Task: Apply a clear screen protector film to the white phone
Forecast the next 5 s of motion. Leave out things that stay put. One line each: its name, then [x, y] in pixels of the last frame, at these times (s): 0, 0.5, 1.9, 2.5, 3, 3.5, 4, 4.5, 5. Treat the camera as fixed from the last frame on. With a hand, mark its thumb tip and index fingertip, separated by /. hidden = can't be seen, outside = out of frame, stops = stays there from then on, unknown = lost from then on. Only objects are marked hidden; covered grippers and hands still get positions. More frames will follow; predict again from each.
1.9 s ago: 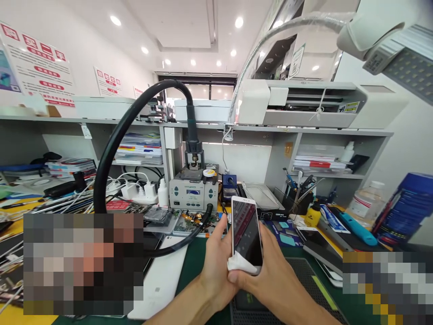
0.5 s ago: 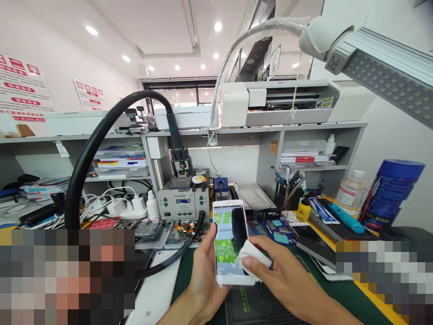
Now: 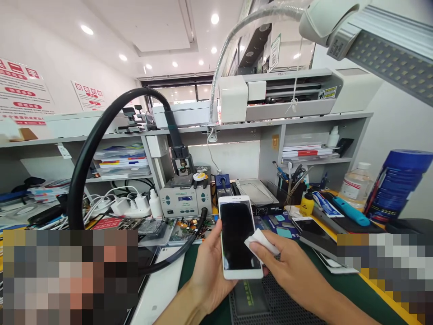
white smartphone: [239, 237] [233, 235] [238, 232] [237, 232] [240, 236] [251, 248] [252, 253] [252, 262] [254, 266]
white cleaning wipe: [261, 243] [251, 256] [241, 261] [264, 261] [267, 256] [272, 252] [276, 241] [279, 239] [277, 234]
left hand: [225, 220]/[247, 219] [219, 219]/[249, 219] [224, 220]/[248, 216] [222, 220]/[250, 223] [225, 221]/[250, 222] [233, 229]/[264, 237] [235, 230]/[273, 250] [234, 230]/[277, 263] [236, 231]/[278, 264]
right hand: [252, 242]/[250, 255] [244, 255]/[240, 223] [240, 267]/[241, 225] [257, 265]/[242, 225] [258, 258]/[246, 240] [261, 249]/[251, 220] [266, 233]/[270, 245] [272, 225]/[275, 253] [270, 225]/[259, 225]

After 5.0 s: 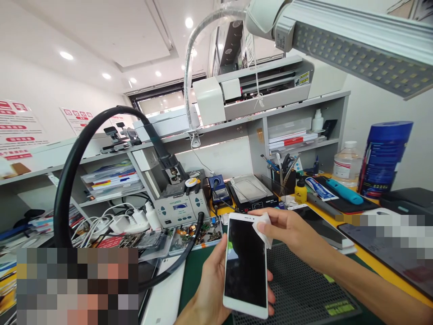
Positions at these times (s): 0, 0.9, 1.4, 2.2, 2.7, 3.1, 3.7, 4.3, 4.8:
white smartphone: [246, 264] [253, 273] [257, 275] [260, 258] [262, 276] [266, 276] [267, 277] [267, 272] [267, 279]
white cleaning wipe: [264, 228] [263, 237] [265, 241] [273, 222] [263, 249] [265, 237] [265, 233] [269, 225] [266, 228]
left hand: [227, 232]/[269, 259] [232, 239]/[280, 296] [234, 241]/[283, 302] [254, 271]/[263, 255] [267, 285]/[265, 270] [269, 288]/[270, 271] [263, 281]/[271, 269] [250, 252]/[273, 266] [268, 300]/[274, 273]
right hand: [255, 222]/[248, 222] [252, 238]/[253, 239] [253, 236]/[260, 245] [259, 217]/[262, 226] [258, 250]/[261, 236] [255, 230]/[270, 243] [257, 226]/[267, 239] [260, 216]/[266, 230] [257, 218]/[264, 232]

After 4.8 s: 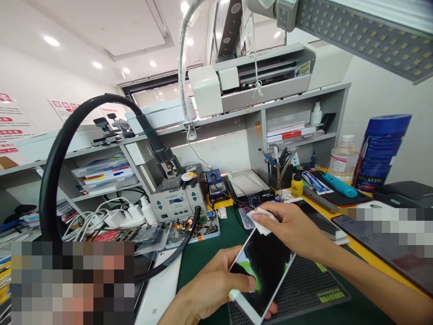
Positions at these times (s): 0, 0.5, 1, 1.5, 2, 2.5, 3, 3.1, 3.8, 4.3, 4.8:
white smartphone: [262, 270] [216, 222] [214, 230] [212, 231] [214, 231] [218, 234] [222, 235] [222, 236] [224, 236] stops
white cleaning wipe: [262, 221] [294, 190] [299, 196] [296, 210] stops
clear screen protector film: hidden hidden hidden [291, 176] [216, 217] [218, 227] [220, 231] stops
left hand: [263, 291]/[269, 264] [221, 233]/[215, 210] [210, 224]/[217, 214] [194, 215]/[220, 212] [187, 216]/[218, 206] [188, 217]/[221, 207] [190, 217]/[224, 208] [191, 217]/[225, 209] [195, 217]/[227, 209] unknown
right hand: [253, 211]/[260, 225] [287, 186]/[291, 195] [291, 196]/[291, 193] [287, 175]/[289, 169] [221, 288]/[210, 239] [226, 273]/[214, 246] [231, 262]/[221, 247] [232, 260]/[222, 249] [241, 255]/[227, 254] [246, 253]/[233, 252] [248, 251]/[235, 251]

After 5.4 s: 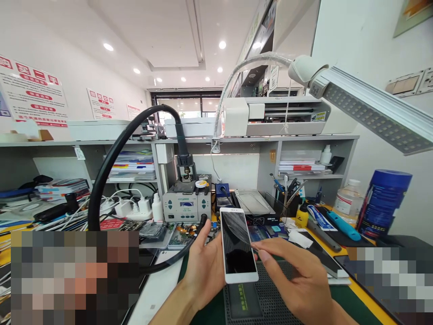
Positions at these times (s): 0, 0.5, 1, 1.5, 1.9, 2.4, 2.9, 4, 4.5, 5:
white smartphone: [238, 244] [237, 244] [239, 244] [240, 249] [247, 290] [258, 292] [266, 295] [269, 303] stops
clear screen protector film: [242, 237] [250, 237] [281, 212] [293, 205] [292, 207] [288, 208] [287, 210] [253, 234] [246, 246] [249, 248]
left hand: [215, 221]/[243, 218] [212, 220]/[242, 219] [214, 220]/[246, 225] [214, 223]/[243, 228] [227, 250]/[252, 261] [233, 264]/[250, 273] [235, 277]/[275, 301] [214, 236]/[223, 243] [221, 231]/[234, 252] [221, 228]/[229, 246]
right hand: [267, 256]/[257, 250] [268, 253]/[261, 247] [303, 208]/[298, 207] [318, 202]/[314, 198] [318, 203]/[312, 198] [316, 204]/[309, 199] [314, 205]/[310, 200] [286, 218]/[279, 214] [275, 225]/[265, 224] [274, 229]/[265, 243]

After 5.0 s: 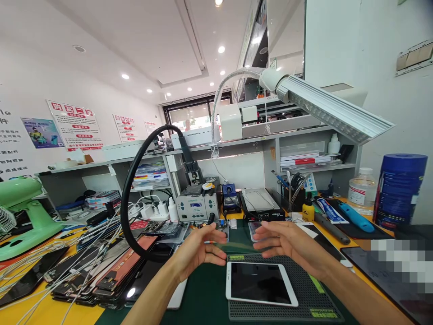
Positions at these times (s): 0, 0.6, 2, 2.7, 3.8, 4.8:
clear screen protector film: [240, 237] [248, 244] [245, 231] [247, 228] [256, 214] [245, 213]
clear backing sheet: hidden hidden hidden hidden [217, 218] [228, 237]
left hand: [217, 222]/[225, 237] [223, 217]/[228, 227] unknown
right hand: [261, 221]/[255, 233] [260, 256]/[248, 249] [259, 238]/[247, 230] [261, 236]/[249, 226] [267, 217]/[258, 214] [257, 223]/[250, 221]

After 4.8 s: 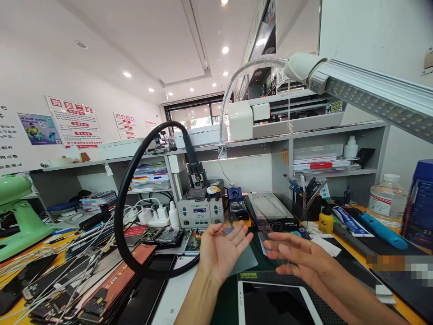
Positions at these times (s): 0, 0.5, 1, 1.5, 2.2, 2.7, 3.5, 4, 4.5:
clear screen protector film: [262, 226] [256, 240] [252, 241] stops
clear backing sheet: [240, 253] [236, 229] hidden hidden hidden hidden hidden hidden hidden
left hand: [223, 223]/[223, 228] [212, 216]/[231, 210] [218, 217]/[235, 209] [221, 217]/[236, 209] [222, 217]/[237, 208] [222, 218]/[239, 208] [224, 219]/[240, 210] stops
right hand: [279, 240]/[268, 235] [262, 266]/[261, 243] [260, 274]/[258, 249] [260, 274]/[256, 248] [262, 275]/[254, 249] [260, 274]/[253, 249] [260, 277]/[253, 253] stops

